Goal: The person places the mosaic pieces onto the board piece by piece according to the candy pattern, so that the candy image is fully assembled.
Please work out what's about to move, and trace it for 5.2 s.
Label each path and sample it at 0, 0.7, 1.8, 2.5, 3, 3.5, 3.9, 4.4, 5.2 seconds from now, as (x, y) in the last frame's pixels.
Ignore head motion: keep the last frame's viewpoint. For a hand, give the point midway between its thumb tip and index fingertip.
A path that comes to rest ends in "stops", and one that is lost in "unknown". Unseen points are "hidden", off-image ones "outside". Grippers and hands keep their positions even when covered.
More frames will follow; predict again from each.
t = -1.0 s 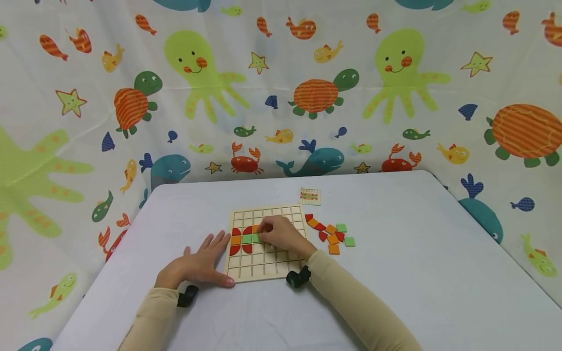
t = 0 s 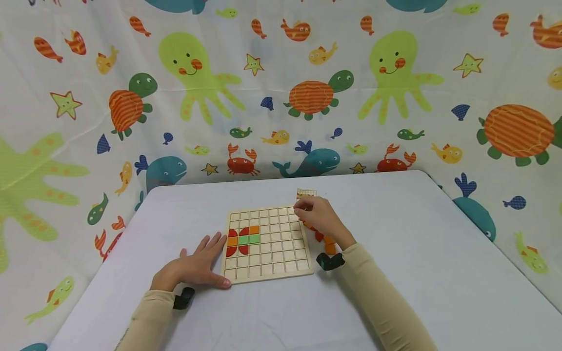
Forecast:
orange square tile: hidden (308, 224) (307, 220) (296, 211) (287, 216) (277, 225) (265, 234) (257, 242) (255, 246)
right hand: (290, 211) (304, 222) (303, 221) (292, 210) (283, 215) (272, 224) (260, 232) (251, 241) (250, 244)

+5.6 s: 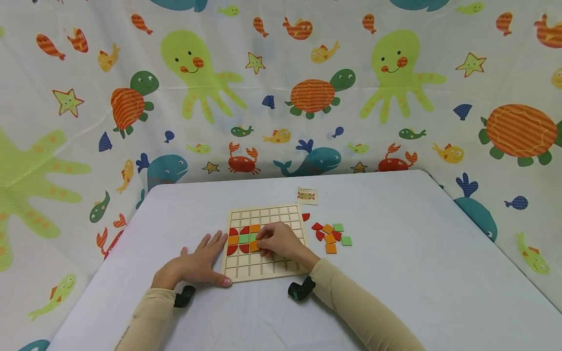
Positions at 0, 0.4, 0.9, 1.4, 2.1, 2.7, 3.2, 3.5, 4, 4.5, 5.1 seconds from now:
right hand: (251, 244) (251, 245) (252, 245) (253, 246) (253, 244) (269, 225) (298, 205) (316, 201) (330, 204) (327, 217) (322, 230)

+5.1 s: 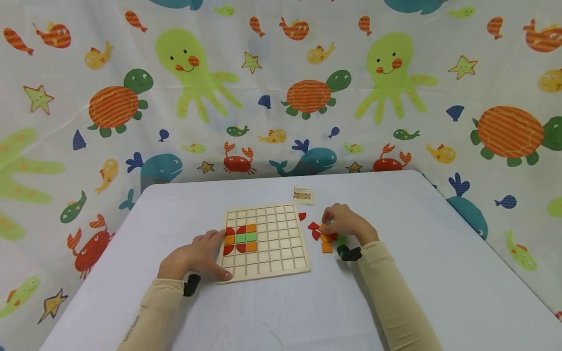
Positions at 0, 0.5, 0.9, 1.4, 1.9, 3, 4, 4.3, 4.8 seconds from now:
orange square tile: (323, 228) (321, 227) (322, 219) (312, 210) (296, 212) (270, 217) (262, 224) stops
right hand: (318, 229) (317, 228) (315, 218) (307, 206) (293, 210) (266, 216) (257, 222) stops

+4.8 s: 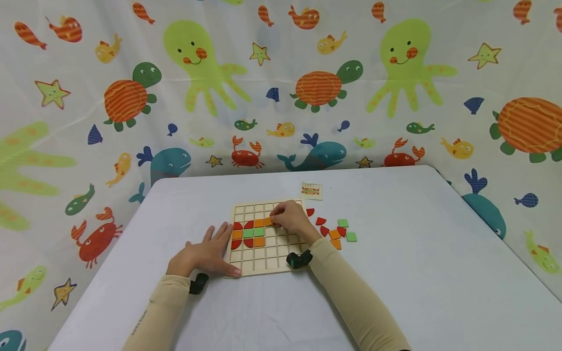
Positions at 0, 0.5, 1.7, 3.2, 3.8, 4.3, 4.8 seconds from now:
green square tile: (342, 222) (342, 222) (342, 222) (342, 223) (344, 217) (337, 215) (328, 215)
right hand: (265, 219) (266, 219) (325, 201) (338, 225) (337, 218) (332, 214) (324, 214)

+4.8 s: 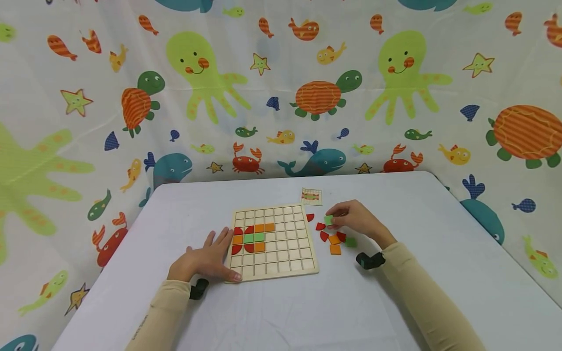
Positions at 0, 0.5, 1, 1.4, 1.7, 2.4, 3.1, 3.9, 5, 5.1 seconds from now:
green square tile: (328, 220) (319, 221) (308, 223) (299, 226) (289, 229) (277, 230) (271, 234) stops
right hand: (324, 220) (315, 221) (304, 222) (294, 224) (286, 227) (272, 230) (267, 232) stops

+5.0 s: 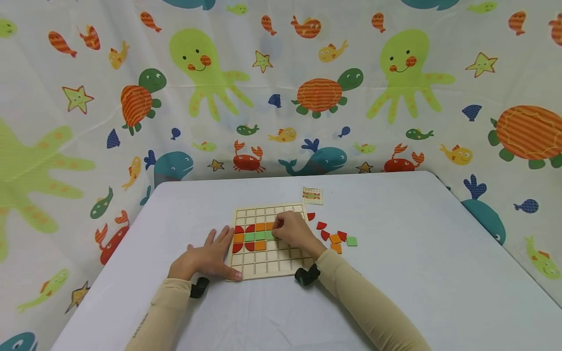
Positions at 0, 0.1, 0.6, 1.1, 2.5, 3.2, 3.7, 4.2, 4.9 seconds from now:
orange square tile: (336, 248) (336, 248) (336, 248) (336, 248) (336, 248) (335, 248) (335, 247) (334, 244) (321, 235)
right hand: (268, 233) (268, 233) (268, 230) (278, 230) (328, 248) (327, 252) (326, 252) (324, 248) (316, 234)

